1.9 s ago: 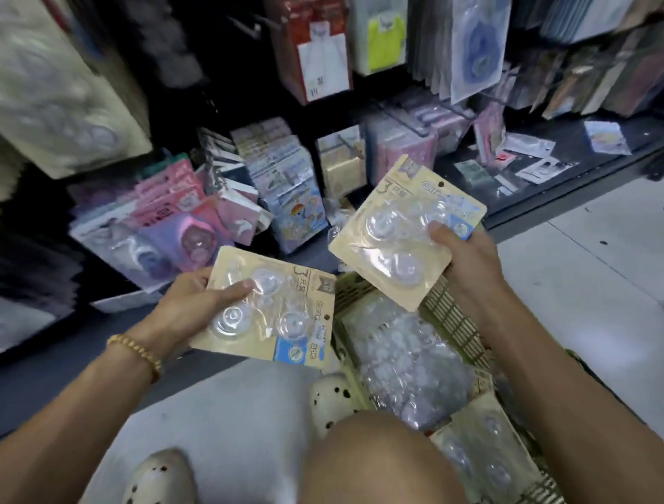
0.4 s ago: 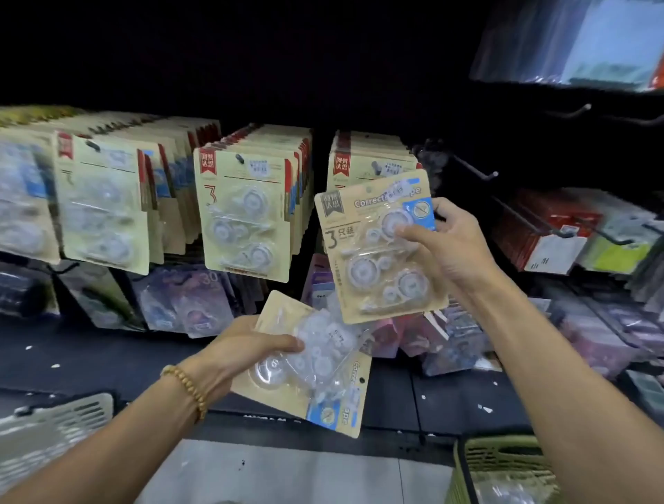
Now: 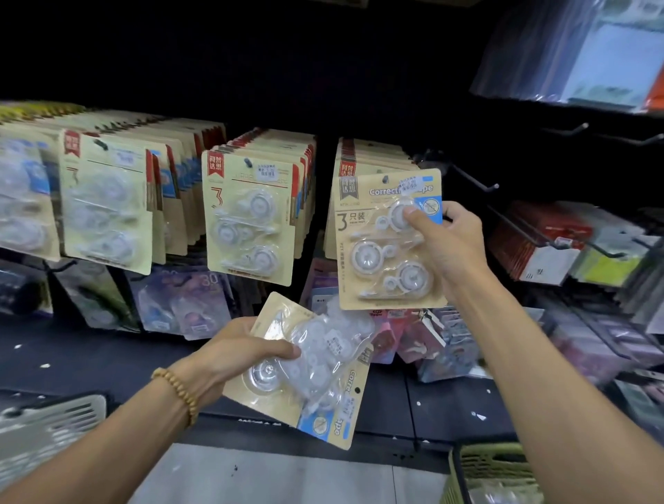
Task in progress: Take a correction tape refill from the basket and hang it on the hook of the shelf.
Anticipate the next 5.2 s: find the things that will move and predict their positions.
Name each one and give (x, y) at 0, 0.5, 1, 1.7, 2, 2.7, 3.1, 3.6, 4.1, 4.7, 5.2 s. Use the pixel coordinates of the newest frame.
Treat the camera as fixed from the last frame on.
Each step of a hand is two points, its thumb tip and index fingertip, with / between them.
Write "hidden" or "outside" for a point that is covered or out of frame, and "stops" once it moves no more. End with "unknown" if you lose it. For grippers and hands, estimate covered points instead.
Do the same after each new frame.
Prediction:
tan correction tape blister card: (390, 240) (374, 218) (374, 218) (374, 218) (374, 218) (374, 218) (374, 218) (374, 218) (374, 218) hidden hidden
tan correction tape blister card: (301, 374) (298, 383) (340, 376) (369, 370) (374, 366) (390, 341) (380, 345) (381, 343) (390, 325) (398, 256) (381, 237)
clear pouch of tape refills: (330, 348) (331, 354) (379, 373) (429, 367) (440, 392) (509, 244) (516, 256) (505, 253) (488, 220) stops
left hand: (297, 356)/(292, 345) (294, 363)/(291, 350) (346, 337)/(341, 345) (379, 330)/(370, 335) (388, 332)/(386, 339) (375, 312)/(373, 295) (369, 315)/(361, 301) (366, 317)/(366, 302) (360, 311)/(342, 273) (330, 324)/(334, 334) (307, 345)/(310, 347)
right hand: (404, 207)/(412, 208) (390, 239)/(413, 243) (352, 380)/(360, 327) (400, 348)/(417, 352) (397, 319)/(398, 311) (502, 176)/(500, 183) (509, 196)/(506, 199) (496, 187)/(493, 194) (433, 313)/(426, 330) (423, 195)/(418, 198) (407, 181)/(407, 185)

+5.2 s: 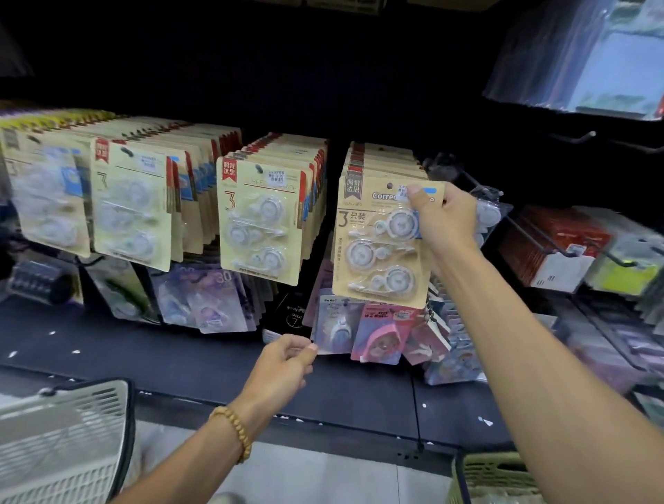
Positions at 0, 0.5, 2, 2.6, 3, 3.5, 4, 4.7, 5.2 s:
tan correction tape blister card: (385, 241) (374, 224) hidden hidden hidden hidden (374, 224) stops
clear refill pouch with yellow label: hidden hidden outside outside outside outside (504, 424) (483, 323) (489, 257)
clear pouch of tape refills: hidden hidden hidden hidden outside outside (507, 461) (454, 345) (447, 329)
clear pouch of tape refills: hidden hidden outside outside outside outside (412, 429) (392, 359) (385, 348)
left hand: (312, 343)/(314, 345) (314, 348)/(316, 353) outside outside outside outside (424, 436)/(428, 403) (427, 345)/(391, 312) (401, 338)/(388, 310)
right hand: (411, 187)/(411, 191) (407, 188)/(411, 207) outside outside outside outside (481, 404)/(489, 378) (494, 249)/(491, 255) (512, 188)/(511, 208)

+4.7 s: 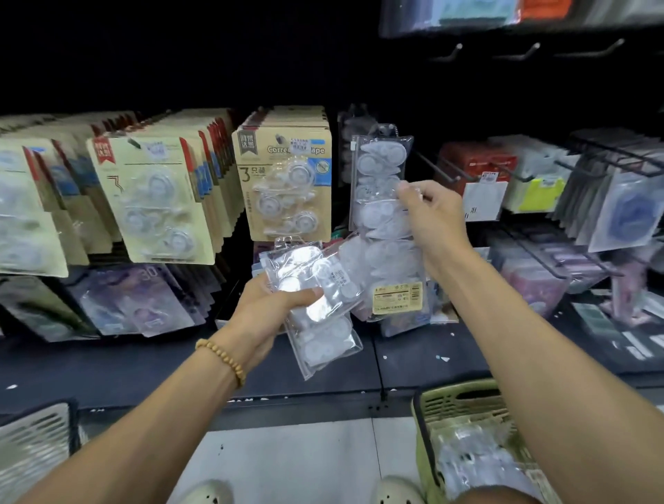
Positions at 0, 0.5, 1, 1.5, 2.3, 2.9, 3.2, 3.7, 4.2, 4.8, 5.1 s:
clear refill pouch with yellow label: (392, 260) (391, 194) (369, 188) (381, 183) (381, 183) hidden hidden hidden hidden hidden hidden
clear pouch of tape refills: (327, 279) (329, 267) (313, 269) (355, 293) (373, 312) (383, 190) (371, 186) (384, 172) (384, 172) hidden hidden
clear pouch of tape refills: (313, 314) (309, 307) (294, 311) (312, 306) (323, 299) (314, 290) (319, 291) (334, 295) (373, 242) (390, 198) (377, 190)
left hand: (337, 292)/(312, 271) (322, 293)/(309, 269) (299, 294)/(293, 274) (329, 294)/(321, 287) (343, 281)/(335, 276) (320, 271)/(319, 272) (320, 271)/(324, 273) (334, 277)/(339, 279) (318, 267)/(329, 276) (303, 288)/(309, 294) (308, 290)/(315, 295)
right hand: (396, 186)/(393, 192) (404, 121)/(403, 141) (397, 138)/(396, 153) (323, 299)/(335, 251) (355, 254)/(355, 257) (398, 129)/(395, 137) (392, 129)/(392, 146) (348, 228)/(347, 238) (392, 179)/(387, 189) (401, 136)/(398, 152) (395, 138)/(390, 146)

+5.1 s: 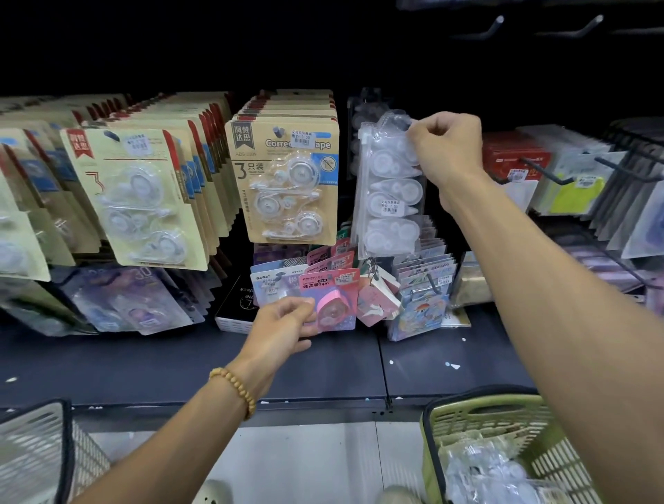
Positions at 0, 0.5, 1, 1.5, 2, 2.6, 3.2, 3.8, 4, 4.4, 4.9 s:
clear refill pouch with yellow label: hidden hidden outside (528, 501) (508, 501) outside (549, 498) (623, 432) (569, 393) (443, 333) (325, 345)
clear pouch of tape refills: hidden hidden hidden hidden hidden hidden hidden (545, 420) (496, 384) (402, 338) (328, 348)
yellow correction tape blister card: hidden hidden (507, 465) (498, 457) (489, 462) (497, 450) (504, 425) (472, 412) (454, 395) (379, 364) (301, 360)
left hand: (310, 300)/(318, 306) (330, 351)/(335, 355) (464, 438)/(465, 438) (493, 485)/(484, 444) (461, 472)/(474, 443) (478, 465)/(478, 422) (491, 447)/(488, 417) (477, 418)/(465, 396) (457, 371)/(447, 369) (411, 360)/(383, 319) (326, 355)/(319, 324)
right hand: (414, 131)/(407, 140) (438, 212)/(432, 221) (593, 478)/(582, 480) outside outside/(517, 488) outside/(513, 498) outside/(557, 496) (611, 432)/(588, 419) (544, 381)/(535, 378) (437, 313)/(438, 323) (323, 296)/(338, 265)

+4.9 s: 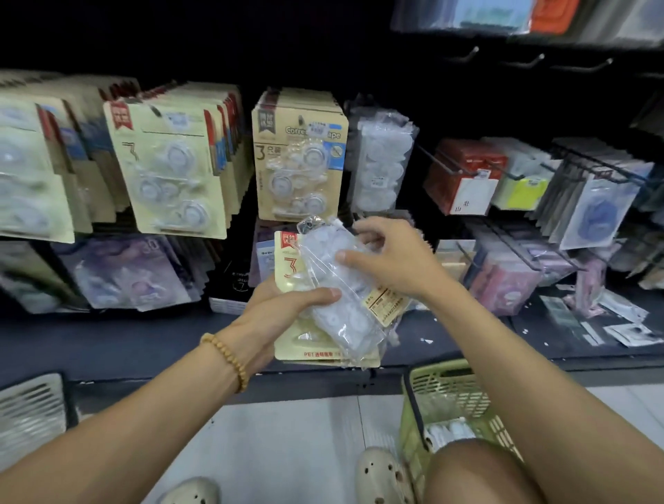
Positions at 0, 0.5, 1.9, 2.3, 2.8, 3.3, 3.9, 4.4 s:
clear refill pouch with yellow label: (355, 272) (369, 240) (379, 157) (379, 157) (379, 157) hidden hidden hidden
clear pouch of tape refills: (340, 296) (318, 267) (327, 268) (344, 275) (398, 232) (401, 181) (377, 163) (384, 162)
clear pouch of tape refills: hidden hidden (299, 261) (317, 275) (334, 274) (336, 269) (332, 269) (334, 281)
yellow correction tape blister card: (322, 301) (304, 276) (293, 281) (315, 292) (318, 279) (319, 275) (316, 272) (313, 285)
left hand: (341, 299)/(331, 280) (326, 272)/(314, 261) (303, 285)/(297, 270) (315, 268)/(314, 268) (316, 256)/(311, 257) (312, 250)/(310, 254) (308, 249)/(307, 253) (307, 259)/(309, 259)
right hand: (337, 254)/(346, 232) (372, 187)/(370, 194) (347, 241)/(351, 247) (354, 241)/(360, 231) (408, 176)/(403, 178) (415, 126)/(411, 131) (407, 124)/(408, 131) (313, 238)/(329, 232)

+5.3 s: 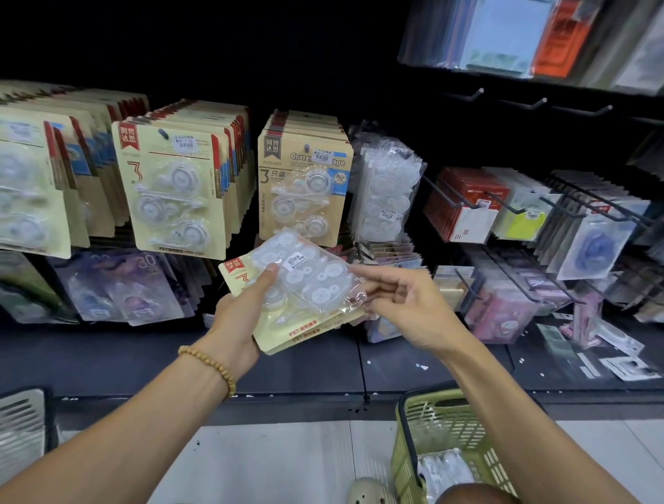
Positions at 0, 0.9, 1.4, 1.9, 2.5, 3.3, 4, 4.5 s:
clear pouch of tape refills: (308, 272) (332, 249) (409, 224) (394, 198) (398, 195) (382, 171) stops
yellow correction tape blister card: (290, 296) (303, 297) (305, 298) (307, 298) (308, 299) (308, 292) (313, 203) (310, 207)
yellow correction tape blister card: hidden hidden hidden hidden hidden hidden (241, 291) (197, 294)
left hand: (282, 266)/(283, 272) (297, 273)/(295, 271) (299, 278)/(294, 274) (302, 278)/(296, 273) (303, 283)/(297, 274) (304, 281)/(295, 269) (236, 277)/(227, 264) (185, 283)/(177, 267)
right hand: (372, 306)/(348, 269) (388, 265)/(389, 266) (420, 170)/(412, 174) (416, 155)/(414, 154) (411, 149)/(411, 150) (390, 210)/(392, 207) (323, 170)/(341, 148) (325, 179)/(341, 160)

